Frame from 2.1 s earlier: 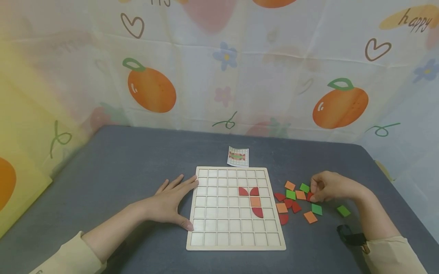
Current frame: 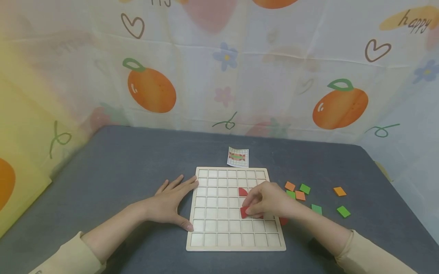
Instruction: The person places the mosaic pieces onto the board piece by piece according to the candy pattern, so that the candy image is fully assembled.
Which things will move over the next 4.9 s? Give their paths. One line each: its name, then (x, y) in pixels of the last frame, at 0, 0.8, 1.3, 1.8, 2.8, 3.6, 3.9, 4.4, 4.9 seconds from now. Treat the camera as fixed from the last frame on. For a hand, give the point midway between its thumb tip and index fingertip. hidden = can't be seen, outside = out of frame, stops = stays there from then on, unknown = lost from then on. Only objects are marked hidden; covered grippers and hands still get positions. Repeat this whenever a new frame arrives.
light green square tile: (305, 189) (305, 189) (305, 189) (305, 189) (305, 189) (304, 188) (304, 187) (294, 176) (256, 185)
right hand: (241, 211) (241, 212) (241, 210) (254, 185) (293, 179) (299, 189) (300, 189) (287, 174) (250, 182)

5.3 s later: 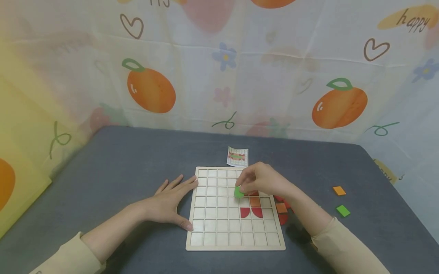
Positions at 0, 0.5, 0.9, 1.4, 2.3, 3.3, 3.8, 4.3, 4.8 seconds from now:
light green square tile: (239, 193) (244, 200) stops
teal green square tile: (316, 209) (316, 209) (316, 209) (316, 209) (316, 209) (315, 208) (315, 204) (308, 195) (285, 185)
right hand: (235, 189) (241, 197) (241, 198) (240, 197) (294, 186) (309, 209) (312, 204) (304, 195) (280, 185)

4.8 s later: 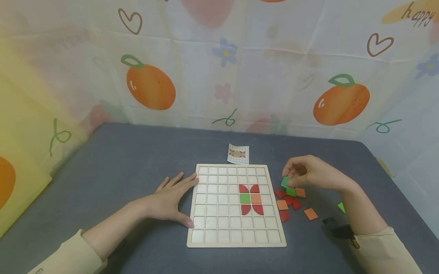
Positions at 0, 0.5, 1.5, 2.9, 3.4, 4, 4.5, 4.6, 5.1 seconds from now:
teal green square tile: (286, 183) (255, 170) (234, 197) stops
light green square tile: (291, 192) (291, 192) (291, 192) (291, 192) (291, 192) (291, 192) (292, 191) (292, 191) (276, 180)
right hand: (280, 182) (251, 168) (231, 193) (244, 179) (285, 186) (286, 191) (288, 191) (288, 191) (271, 179)

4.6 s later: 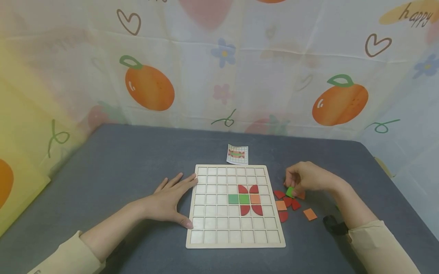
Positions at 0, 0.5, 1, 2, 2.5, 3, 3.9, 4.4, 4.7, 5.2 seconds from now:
light green square tile: (291, 192) (275, 180) (236, 183) (222, 197) stops
right hand: (287, 191) (270, 180) (230, 180) (217, 194) (219, 197) (217, 192) (257, 171) (285, 174) (293, 180) (307, 191)

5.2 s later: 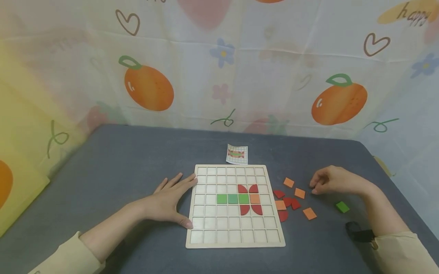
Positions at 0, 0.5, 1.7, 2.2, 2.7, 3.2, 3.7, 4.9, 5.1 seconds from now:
light green square tile: (342, 207) (341, 206) (306, 179) (263, 171) (223, 176) (209, 197) stops
right hand: (307, 190) (337, 205) (295, 179) (258, 169) (220, 174) (205, 193) (207, 194) (216, 178) (225, 173)

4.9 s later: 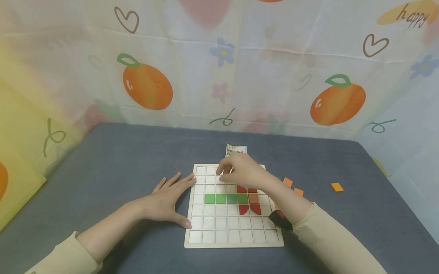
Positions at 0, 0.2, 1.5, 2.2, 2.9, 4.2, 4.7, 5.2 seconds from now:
red quarter-circle tile: (294, 203) (294, 203) (294, 203) (294, 203) (294, 201) (282, 188) (292, 204) (294, 206)
right hand: (215, 178) (224, 172) (292, 183) (293, 205) (290, 203) (274, 191) (286, 202) (292, 194)

